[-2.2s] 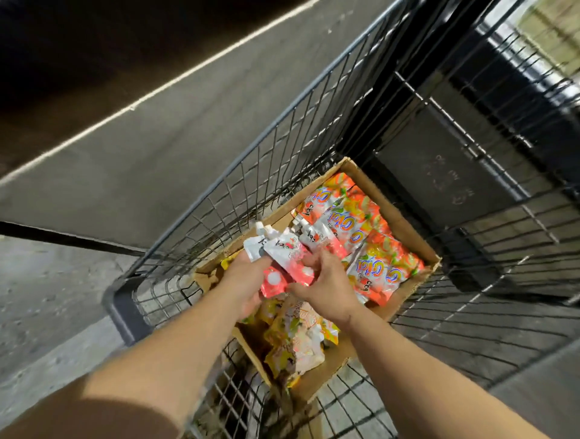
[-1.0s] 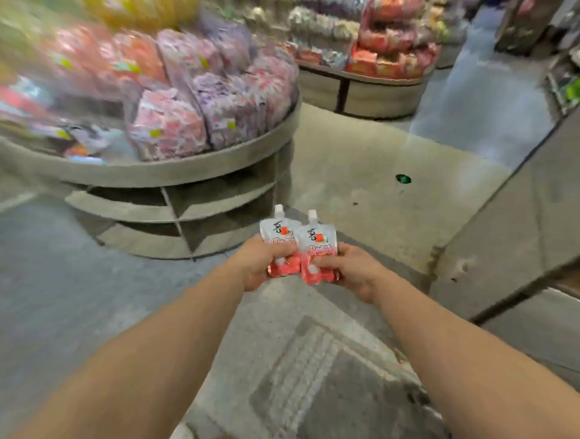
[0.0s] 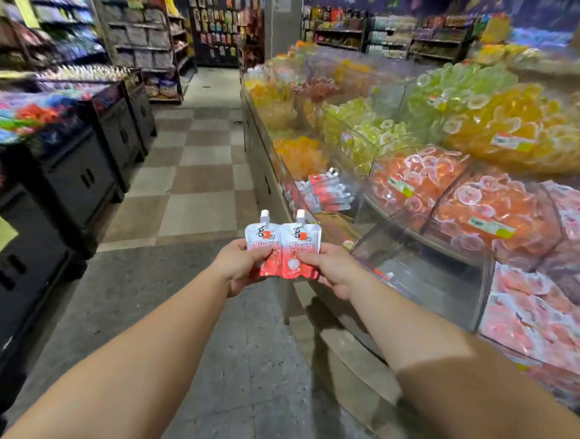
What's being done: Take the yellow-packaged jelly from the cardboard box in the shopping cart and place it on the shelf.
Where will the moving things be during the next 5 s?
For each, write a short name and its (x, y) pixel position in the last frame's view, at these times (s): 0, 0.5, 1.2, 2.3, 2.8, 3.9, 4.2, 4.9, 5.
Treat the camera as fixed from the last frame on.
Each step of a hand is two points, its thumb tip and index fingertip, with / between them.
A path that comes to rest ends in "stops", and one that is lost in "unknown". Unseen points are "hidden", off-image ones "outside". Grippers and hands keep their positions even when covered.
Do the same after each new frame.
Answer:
red and white jelly pouch: (264, 248) (251, 174) (283, 142) (306, 148) (314, 163) (309, 159) hidden hidden hidden
red and white jelly pouch: (300, 249) (273, 181) (311, 163) (322, 168) (327, 185) hidden hidden hidden hidden
left hand: (272, 252)/(273, 248) (259, 184)/(260, 181) (285, 151)/(287, 148) (308, 166)/(313, 164) (307, 179)/(323, 174) (325, 168)/(338, 162) (318, 216)/(344, 209) outside unknown
right hand: (296, 257)/(294, 248) (266, 182)/(269, 181) (305, 161)/(309, 168) (319, 166)/(311, 168) (330, 187)/(326, 186) (324, 160)/(330, 160) (315, 222)/(337, 228) outside unknown

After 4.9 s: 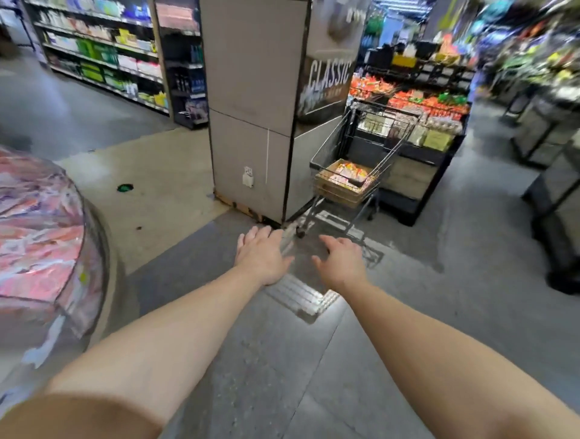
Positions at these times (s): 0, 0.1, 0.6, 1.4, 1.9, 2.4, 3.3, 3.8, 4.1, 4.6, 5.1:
red and white jelly pouch: hidden hidden hidden hidden hidden (344, 173) (335, 172) (335, 173) (336, 173) (338, 163) (343, 140)
red and white jelly pouch: hidden hidden hidden hidden hidden (349, 171) (349, 171) (349, 171) (350, 172) (354, 146) (357, 127)
left hand: (294, 252)/(279, 225) (313, 223)/(300, 200) (357, 175)/(347, 163) (351, 136)/(343, 133) (346, 150)/(340, 150) (340, 169)/(331, 169) (340, 172)/(337, 174) (339, 172)/(337, 175) (340, 173)/(337, 175) (343, 163)/(340, 165) (348, 142)/(347, 142)
right hand: (314, 253)/(322, 232) (331, 225)/(340, 210) (373, 175)/(380, 169) (368, 137)/(372, 134) (361, 153)/(360, 151) (348, 174)/(347, 173) (353, 182)/(344, 180) (351, 184)/(344, 180) (350, 184)/(350, 184) (349, 159)/(351, 159) (351, 137)/(351, 138)

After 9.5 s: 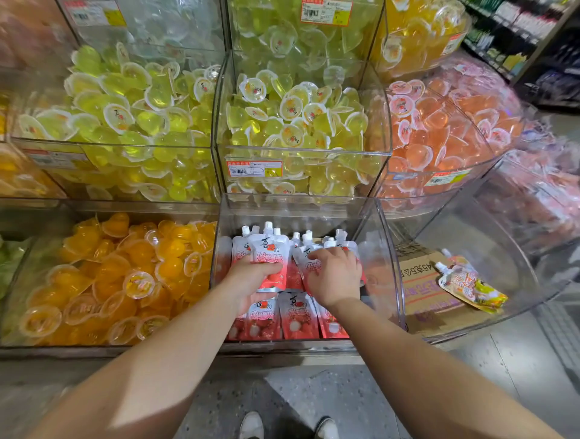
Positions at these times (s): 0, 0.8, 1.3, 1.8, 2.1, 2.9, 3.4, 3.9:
red and white jelly pouch: (269, 261) (290, 254) (299, 255) hidden hidden hidden hidden hidden
left hand: (284, 267)/(274, 258) (297, 272)/(294, 259) (290, 273)/(296, 252) (355, 246)/(339, 220) outside/(569, 267) outside outside outside
right hand: (313, 269)/(311, 251) (299, 261)/(300, 274) (311, 261)/(310, 267) (382, 240)/(384, 221) outside outside outside outside

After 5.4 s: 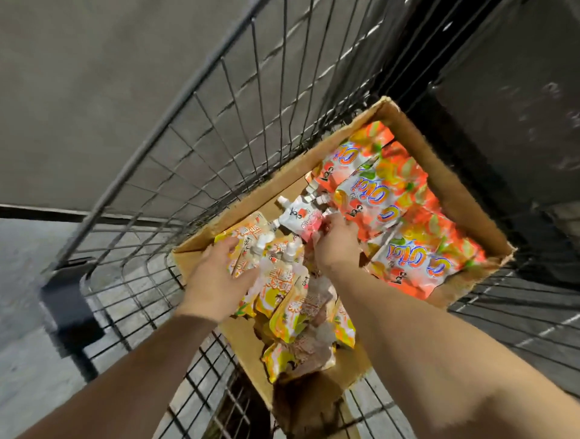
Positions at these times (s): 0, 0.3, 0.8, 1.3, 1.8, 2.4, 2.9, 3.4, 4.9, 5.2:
red and white jelly pouch: (302, 219) (300, 218) (296, 222) (231, 280) (223, 310) hidden hidden hidden hidden hidden
yellow jelly pouch: (293, 308) (293, 308) (293, 308) (303, 302) (276, 346) hidden hidden hidden hidden hidden
left hand: (257, 267)/(236, 236) (264, 265)/(243, 234) (284, 241)/(276, 239) (247, 287)/(245, 279) (243, 326)/(240, 304) unknown
right hand: (322, 234)/(326, 222) (306, 230)/(324, 213) (289, 247)/(307, 225) (287, 308)/(334, 296) (264, 335)/(276, 333) unknown

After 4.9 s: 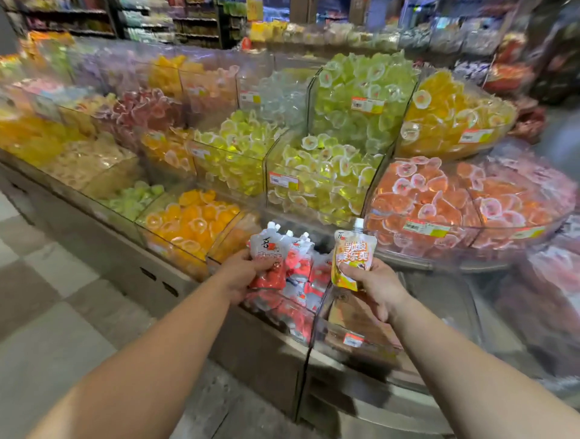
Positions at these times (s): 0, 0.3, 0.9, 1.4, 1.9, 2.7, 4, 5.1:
red and white jelly pouch: (267, 260) (279, 245) (310, 249) (310, 251) (324, 264) hidden hidden hidden
yellow jelly pouch: (353, 259) (355, 247) (358, 238) (360, 236) (393, 259) (375, 272) (384, 267) hidden
left hand: (276, 264)/(274, 260) (290, 249)/(276, 248) (321, 252)/(307, 248) (313, 263)/(314, 258) (337, 237)/(334, 230) (371, 287)/(365, 280) (522, 279)/(504, 258) unknown
right hand: (337, 267)/(339, 260) (343, 257)/(346, 252) (353, 251)/(356, 246) (356, 250)/(359, 243) (390, 269)/(391, 265) (380, 282)/(377, 279) (529, 289)/(535, 274) unknown

